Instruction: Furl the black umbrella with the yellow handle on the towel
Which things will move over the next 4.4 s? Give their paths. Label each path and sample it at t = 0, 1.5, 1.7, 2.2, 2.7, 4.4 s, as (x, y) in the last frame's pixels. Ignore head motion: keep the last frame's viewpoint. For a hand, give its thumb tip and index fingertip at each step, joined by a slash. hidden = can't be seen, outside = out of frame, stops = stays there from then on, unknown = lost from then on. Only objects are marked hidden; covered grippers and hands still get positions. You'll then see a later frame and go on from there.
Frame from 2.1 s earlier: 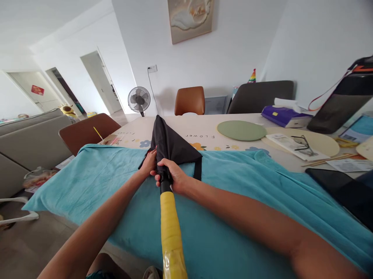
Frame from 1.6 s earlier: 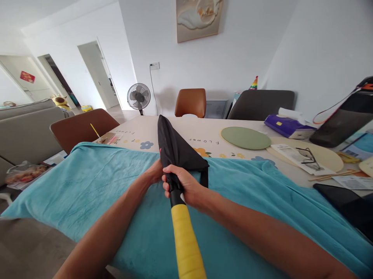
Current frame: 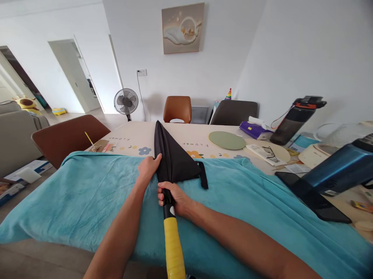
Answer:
left hand: (161, 154)/(157, 163) (150, 143)/(156, 139) (131, 159)/(138, 151) (125, 162)/(133, 154) (124, 173)/(135, 168) (165, 179)/(164, 182)

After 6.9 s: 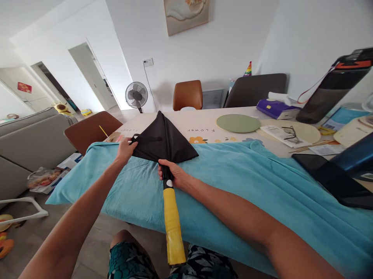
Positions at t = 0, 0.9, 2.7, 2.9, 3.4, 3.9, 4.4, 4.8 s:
black umbrella with yellow handle: (166, 167) (167, 167) (171, 157) (164, 169) (161, 173) (166, 171) (168, 170) (164, 170)
left hand: (138, 142)/(136, 140) (142, 158)/(143, 152) (162, 143)/(163, 146) (154, 140)/(163, 145) (158, 142)/(165, 144) (161, 143)/(166, 148) (158, 140)/(159, 147) (146, 143)/(148, 141)
right hand: (159, 160)/(160, 166) (159, 161)/(162, 164) (159, 151)/(160, 155) (154, 165)/(156, 169) (150, 170)/(151, 170) (155, 169)/(155, 168) (158, 166)/(158, 166) (154, 167)/(156, 169)

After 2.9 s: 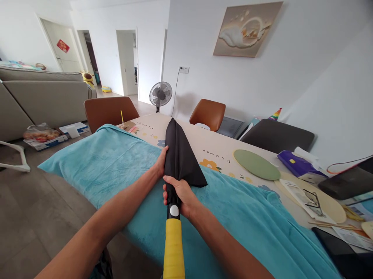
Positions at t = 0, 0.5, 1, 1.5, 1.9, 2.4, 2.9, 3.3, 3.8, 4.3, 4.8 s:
left hand: (171, 148)/(179, 157) (175, 152)/(181, 156) (176, 153)/(180, 161) (175, 149)/(172, 156) (161, 147)/(163, 145) (199, 174)/(207, 177) (205, 165)/(210, 167) (178, 137)/(181, 137) (141, 148)/(142, 147) (140, 154)/(144, 153) (144, 157)/(150, 161)
right hand: (165, 177)/(167, 182) (161, 181)/(159, 180) (165, 181)/(164, 179) (169, 180)/(168, 179) (165, 179)/(165, 181) (166, 180)/(165, 182) (164, 181)/(164, 181) (165, 179)/(165, 183) (168, 176)/(166, 182) (166, 180)/(166, 184) (167, 179)/(170, 184)

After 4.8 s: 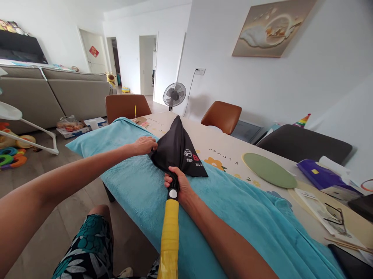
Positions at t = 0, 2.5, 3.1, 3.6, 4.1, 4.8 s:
right hand: (169, 167)/(171, 172) (163, 166)/(161, 168) (163, 170)/(163, 169) (168, 169)/(167, 168) stops

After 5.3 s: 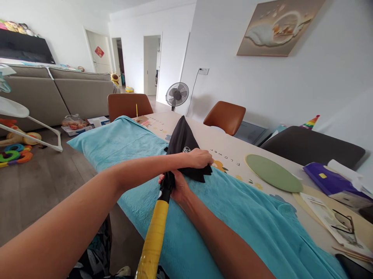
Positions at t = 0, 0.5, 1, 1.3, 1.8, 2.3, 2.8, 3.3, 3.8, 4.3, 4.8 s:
left hand: (206, 163)/(210, 167) (173, 122)/(179, 122) (171, 131)/(170, 132) (187, 149)/(184, 149) (189, 148)/(193, 146) (187, 142)/(191, 144) (171, 130)/(175, 129) (156, 129)/(155, 128) (158, 127)/(158, 129) (155, 126)/(154, 128) (149, 140)/(151, 136)
right hand: (167, 166)/(165, 168) (167, 165)/(165, 169) (166, 165)/(164, 169) (165, 165)/(164, 170) (165, 165)/(163, 171) (166, 165)/(163, 170) (167, 163)/(164, 169) (173, 159)/(164, 167) (169, 162)/(163, 170) (167, 167)/(165, 169) (166, 166)/(166, 171)

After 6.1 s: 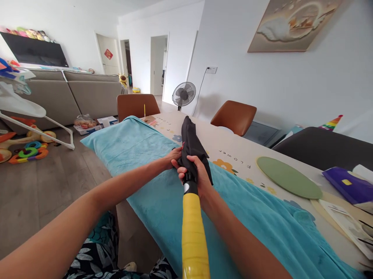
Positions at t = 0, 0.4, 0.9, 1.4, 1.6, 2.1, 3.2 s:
black umbrella with yellow handle: (189, 167) (191, 169) (183, 174) (181, 174) (182, 174) (184, 170) (188, 173)
right hand: (185, 158)/(181, 158) (185, 159)/(186, 161) (177, 166)/(178, 170) (176, 167)/(177, 169) (178, 168)/(177, 170) (180, 161)/(179, 167) (181, 164)/(184, 169)

